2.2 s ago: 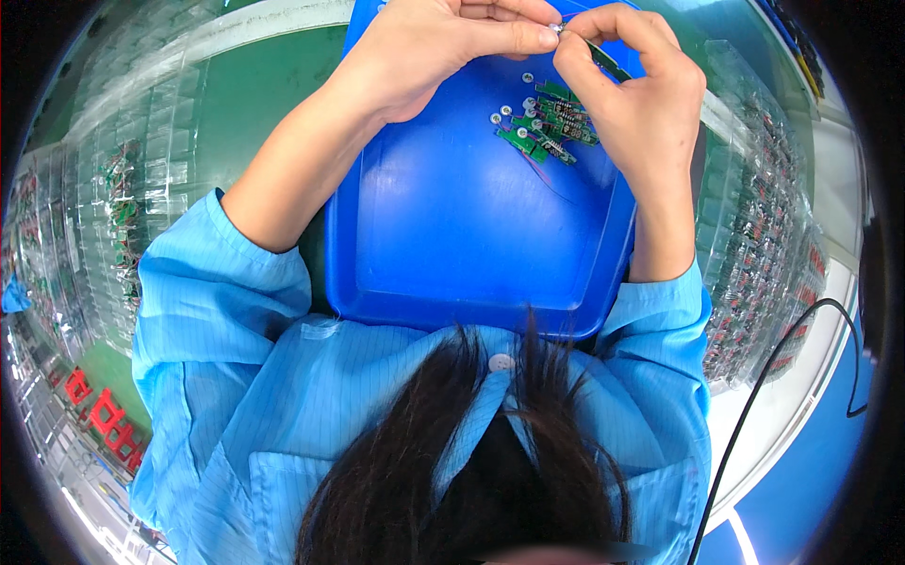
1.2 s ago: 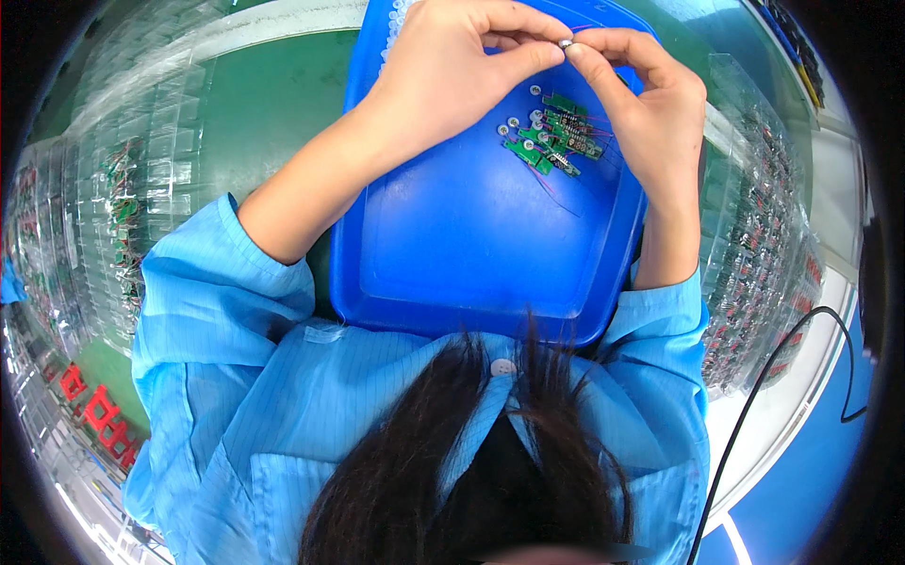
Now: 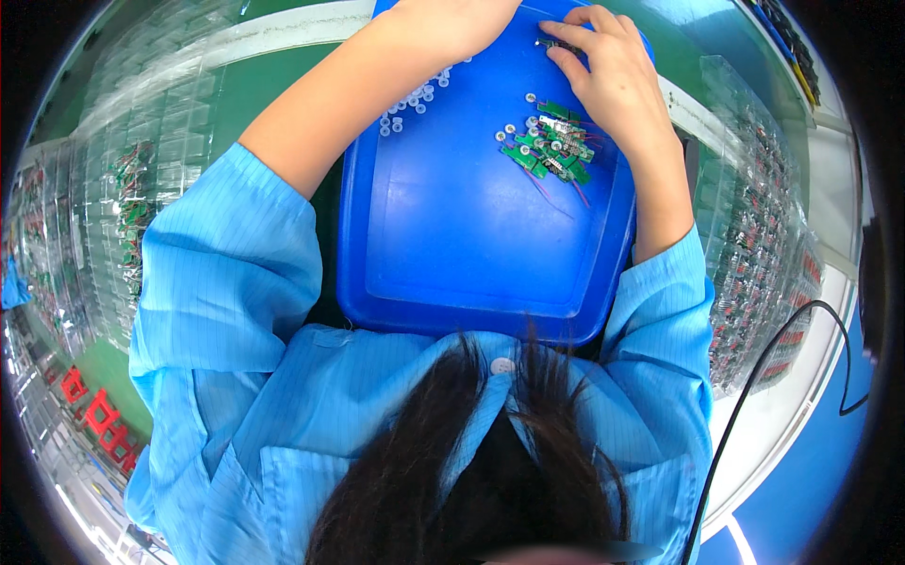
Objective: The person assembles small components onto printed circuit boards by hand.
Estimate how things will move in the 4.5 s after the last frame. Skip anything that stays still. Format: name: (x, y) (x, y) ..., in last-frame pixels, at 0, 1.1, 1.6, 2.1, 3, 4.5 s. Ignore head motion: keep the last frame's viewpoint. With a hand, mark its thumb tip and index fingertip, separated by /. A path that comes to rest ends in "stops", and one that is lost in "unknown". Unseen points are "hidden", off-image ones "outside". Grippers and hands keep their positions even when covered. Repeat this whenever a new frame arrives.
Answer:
small green circuit board with wires: (568, 48) (584, 64) hidden hidden (593, 79) (599, 84)
small white plastic cap: hidden hidden hidden (540, 44) (553, 46) (559, 50)
left hand: outside (516, 47)/(514, 49) (542, 72)/(546, 60) (522, 47)/(541, 43) (532, 52)/(545, 45) (547, 66)/(551, 50)
right hand: (560, 50)/(559, 38) (563, 58)/(564, 40) (571, 67)/(571, 67) (571, 57)/(577, 59) (575, 64)/(583, 65) (572, 62)/(579, 50)

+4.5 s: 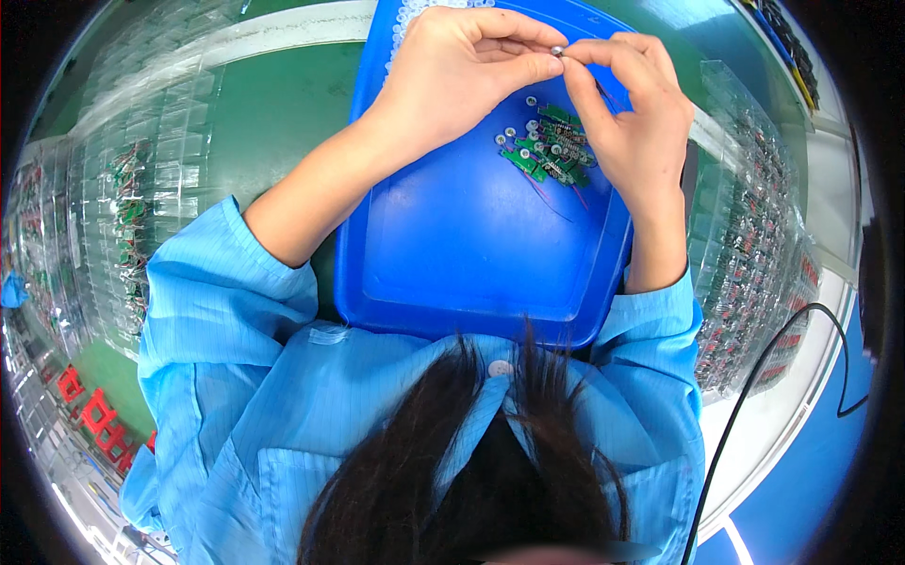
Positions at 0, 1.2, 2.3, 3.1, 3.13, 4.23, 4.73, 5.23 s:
small green circuit board with wires: (597, 85) (560, 108) hidden hidden hidden hidden hidden hidden
bunch of green circuit boards with white caps: (554, 147) (554, 147) (552, 143) (561, 199) (556, 201) (139, 94) (159, 100) hidden
small white plastic cap: (557, 51) (533, 100) hidden hidden hidden hidden hidden hidden
left hand: (545, 68)/(549, 51) (522, 122)/(551, 47) (497, 140)/(581, 86) (520, 171)/(521, 153) (521, 171)/(523, 153) (140, 103)/(141, 87) (144, 120)/(155, 82) (122, 112)/(137, 83)
right hand: (570, 63)/(577, 51) (565, 119)/(570, 103) (575, 158)/(583, 137) (650, 114)/(650, 105) (647, 113)/(648, 105) (604, 180)/(605, 174) (639, 258)/(644, 248) (687, 349)/(691, 345)

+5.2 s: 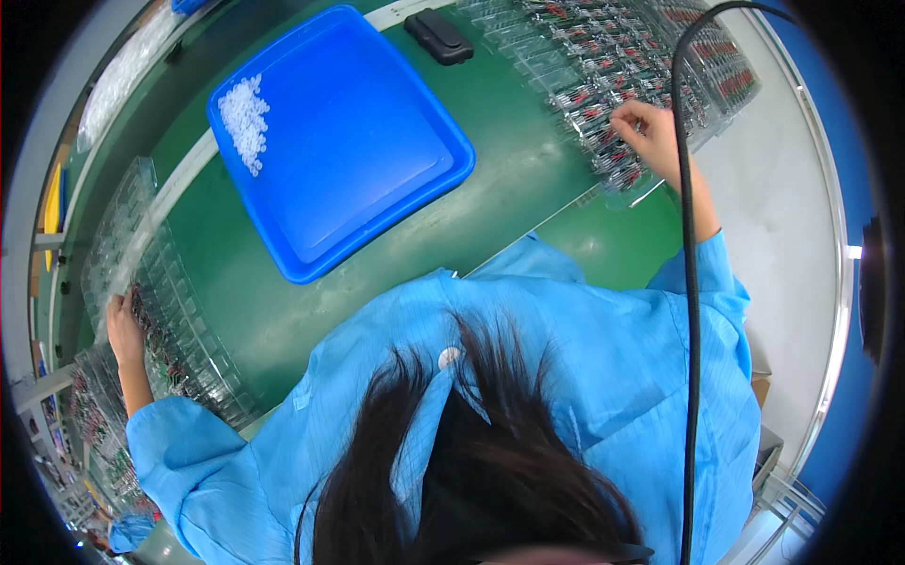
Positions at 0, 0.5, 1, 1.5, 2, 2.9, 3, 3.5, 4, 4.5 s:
bunch of green circuit boards with wires: hidden hidden (600, 83) (415, 75) (282, 100) (301, 61) (307, 62) (276, 69) stops
left hand: (126, 311)/(125, 288) (213, 208)/(216, 189) (357, 156)/(363, 140) (423, 104)/(407, 66) (314, 106)/(305, 114) (321, 74)/(317, 57) (326, 73)/(320, 52) (328, 71)/(306, 36) (263, 80)/(258, 83) (267, 75)/(263, 76)
right hand: (612, 118)/(613, 114) (580, 107)/(569, 94) (580, 98)/(574, 88) (442, 84)/(424, 64) (327, 88)/(339, 76) (344, 34)/(340, 30) (343, 41)/(339, 34) (336, 52)/(330, 49) (333, 64)/(332, 59) (317, 60)/(320, 52)

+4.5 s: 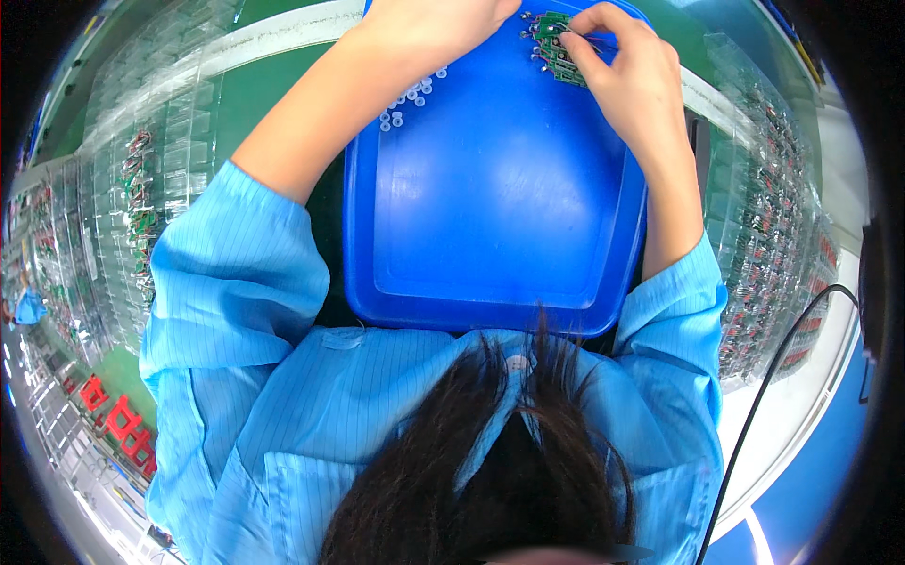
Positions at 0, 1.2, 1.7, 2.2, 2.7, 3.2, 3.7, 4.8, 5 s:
small green circuit board with wires: (577, 42) (591, 60) (586, 48) (590, 66) (587, 63) (579, 54) (513, 168) (521, 178) (521, 178)
small white plastic cap: hidden (537, 39) (538, 29) (546, 34) (543, 30) (543, 42) (487, 168) stops
left hand: outside (525, 44)/(535, 36) (522, 37)/(539, 26) (531, 44)/(541, 30) (532, 42)/(539, 33) (534, 49)/(540, 52) (456, 28)/(456, 23) (506, 45)/(519, 48) (520, 45)/(531, 58)
right hand: (576, 40)/(588, 36) (571, 44)/(576, 46) (562, 38)/(564, 41) (563, 46)/(569, 49) (558, 42)/(564, 31) (556, 48)/(556, 36) (504, 168)/(506, 152) (569, 63)/(576, 39) (564, 44)/(571, 24)

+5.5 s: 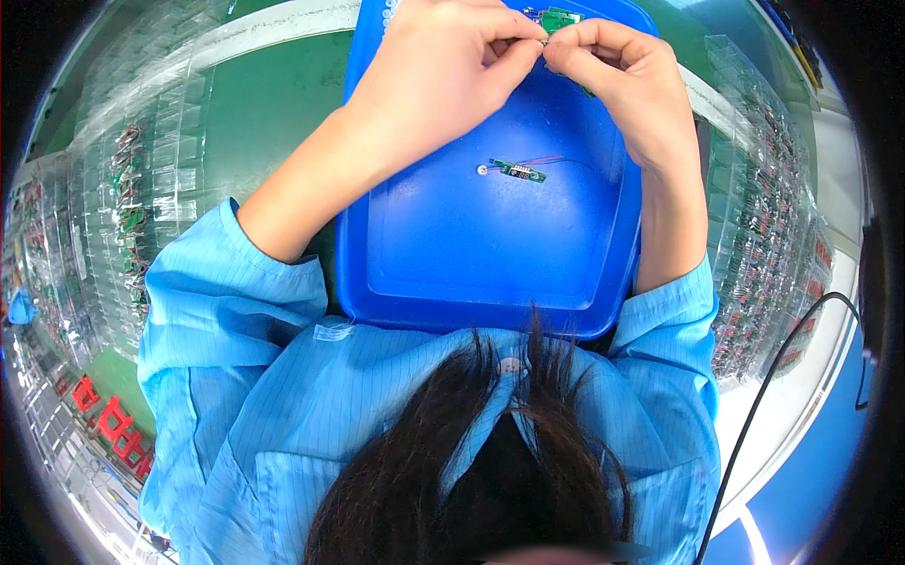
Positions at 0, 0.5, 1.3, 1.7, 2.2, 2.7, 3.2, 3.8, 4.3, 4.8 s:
small green circuit board with wires: (580, 64) (594, 56) (594, 67) (597, 72) (597, 63) (533, 150) stops
small white plastic cap: hidden (532, 29) (551, 34) (553, 32) (556, 41) (495, 152) stops
left hand: (532, 49)/(536, 40) (509, 32)/(521, 23) (522, 39)/(534, 28) (541, 43)/(544, 35) (542, 46)/(551, 43) (438, 59)/(442, 51) (469, 46)/(464, 39) (532, 44)/(535, 51) (533, 46)/(544, 32) (526, 32)/(544, 22)
right hand: (553, 50)/(548, 47) (569, 41)/(572, 51) (563, 47)/(572, 47) (562, 47)/(570, 36) (565, 49)/(569, 44) (544, 114)/(551, 102) (569, 55)/(574, 40) (567, 57)/(563, 39) (574, 52)/(575, 47) (574, 46)/(580, 56)

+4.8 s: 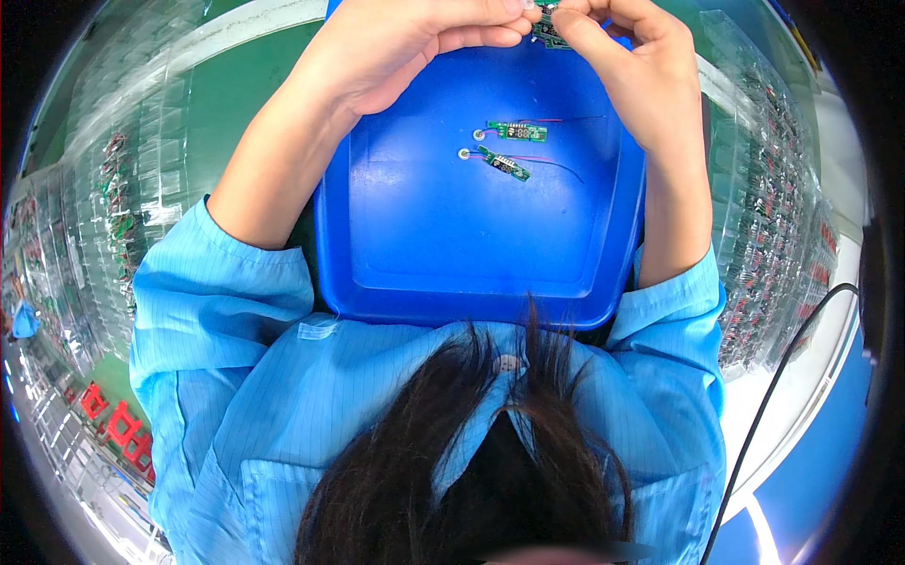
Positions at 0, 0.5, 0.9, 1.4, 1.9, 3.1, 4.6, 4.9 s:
small green circuit board with wires: (583, 28) (584, 48) (587, 52) (584, 50) (585, 55) (570, 44) (542, 127) (542, 127)
small white plastic cap: (527, 4) (537, 16) (539, 19) (535, 16) (542, 16) (545, 30) (501, 119) (501, 119)
left hand: (504, 10)/outside (513, 15)/(525, 4) (497, 14)/(507, 14) (507, 19)/(522, 11) (521, 27)/(531, 15) (553, 17)/(569, 30) (503, 22)/(509, 34) (510, 34)/(519, 38)
right hand: (557, 22)/(564, 32) (548, 31)/(563, 31) (550, 27)/(557, 30) (554, 33)/(567, 34) (561, 30)/(562, 21) (555, 42)/(550, 38) (559, 39)/(562, 35) (556, 40)/(550, 14)

